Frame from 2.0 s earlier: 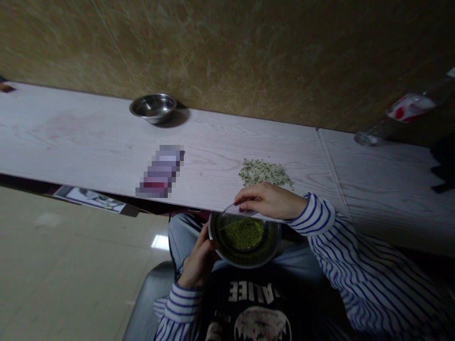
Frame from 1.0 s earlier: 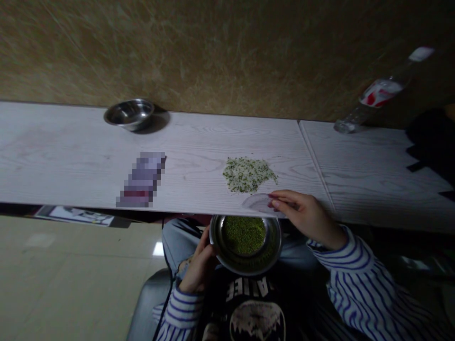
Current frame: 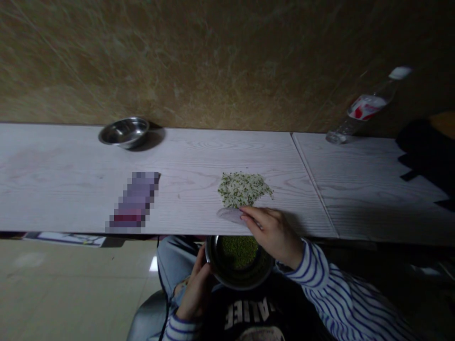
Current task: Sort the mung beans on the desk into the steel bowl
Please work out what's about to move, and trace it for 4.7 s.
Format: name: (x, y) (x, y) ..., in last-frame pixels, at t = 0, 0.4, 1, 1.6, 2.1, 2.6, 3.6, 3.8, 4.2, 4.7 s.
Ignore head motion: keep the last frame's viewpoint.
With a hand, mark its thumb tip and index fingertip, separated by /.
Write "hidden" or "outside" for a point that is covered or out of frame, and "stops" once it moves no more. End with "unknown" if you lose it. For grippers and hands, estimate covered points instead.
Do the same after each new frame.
clear plastic semicircular scraper: (232, 215) (237, 197) (258, 175) (245, 195) (251, 208) (257, 214) (263, 223) (264, 224) (259, 222) (257, 214)
left hand: (215, 260)/(210, 240) (213, 259)/(208, 240) (218, 257)/(214, 239) (220, 262)/(216, 240) (219, 263)/(216, 240) (222, 265)/(219, 242) (222, 265)/(218, 242) stops
right hand: (246, 216)/(238, 209) (250, 198)/(243, 192) (269, 178)/(264, 172) (258, 195)/(251, 190) (266, 208)/(259, 204) (271, 215)/(263, 211) (279, 223)/(271, 220) (281, 223)/(274, 220) (275, 222)/(268, 218) (270, 215)/(264, 210)

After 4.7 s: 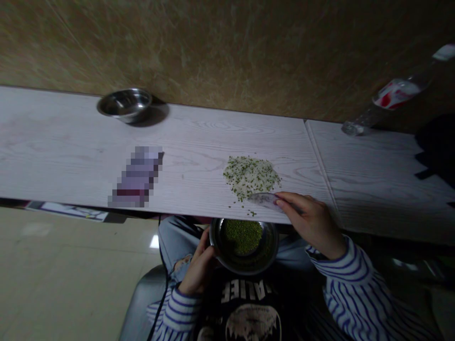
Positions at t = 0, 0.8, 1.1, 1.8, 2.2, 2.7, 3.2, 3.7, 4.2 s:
clear plastic semicircular scraper: (264, 200) (255, 202) (264, 198) (255, 201) (255, 197) (253, 199) (250, 199) (248, 193) (245, 201)
right hand: (278, 202)/(271, 196) (271, 203)/(264, 198) (279, 198)/(272, 193) (272, 200)/(264, 195) (271, 198)/(264, 193) (269, 198)/(261, 193) (265, 199)/(258, 194) (264, 196)/(258, 190) (259, 197)/(251, 193)

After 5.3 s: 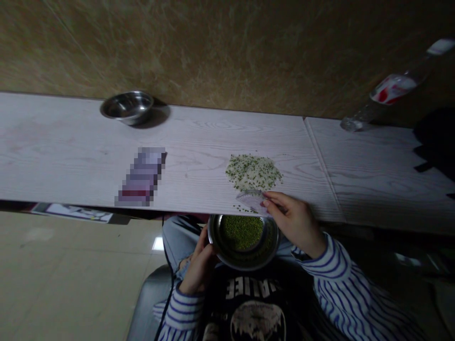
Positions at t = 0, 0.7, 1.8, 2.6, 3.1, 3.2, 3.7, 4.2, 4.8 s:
clear plastic semicircular scraper: (252, 201) (263, 200) (281, 189) (232, 152) (238, 163) (240, 166) (264, 143) (257, 157) (251, 176)
pile of mung beans and rice: (253, 172) (253, 172) (253, 175) (254, 175) (254, 180) (253, 182) (253, 179) (251, 180) (248, 182)
left hand: (219, 245)/(214, 220) (216, 254)/(214, 229) (222, 238)/(217, 219) (214, 236)/(209, 220) (217, 234)/(213, 219) (218, 235)/(214, 218) (220, 237)/(214, 218) (221, 237)/(217, 218) (224, 239)/(220, 221)
right hand: (266, 202)/(260, 194) (276, 203)/(271, 195) (293, 189)/(287, 182) (238, 147)/(232, 145) (246, 159)/(239, 158) (249, 163)/(241, 162) (271, 141)/(266, 137) (266, 156)/(260, 153) (261, 176)/(252, 172)

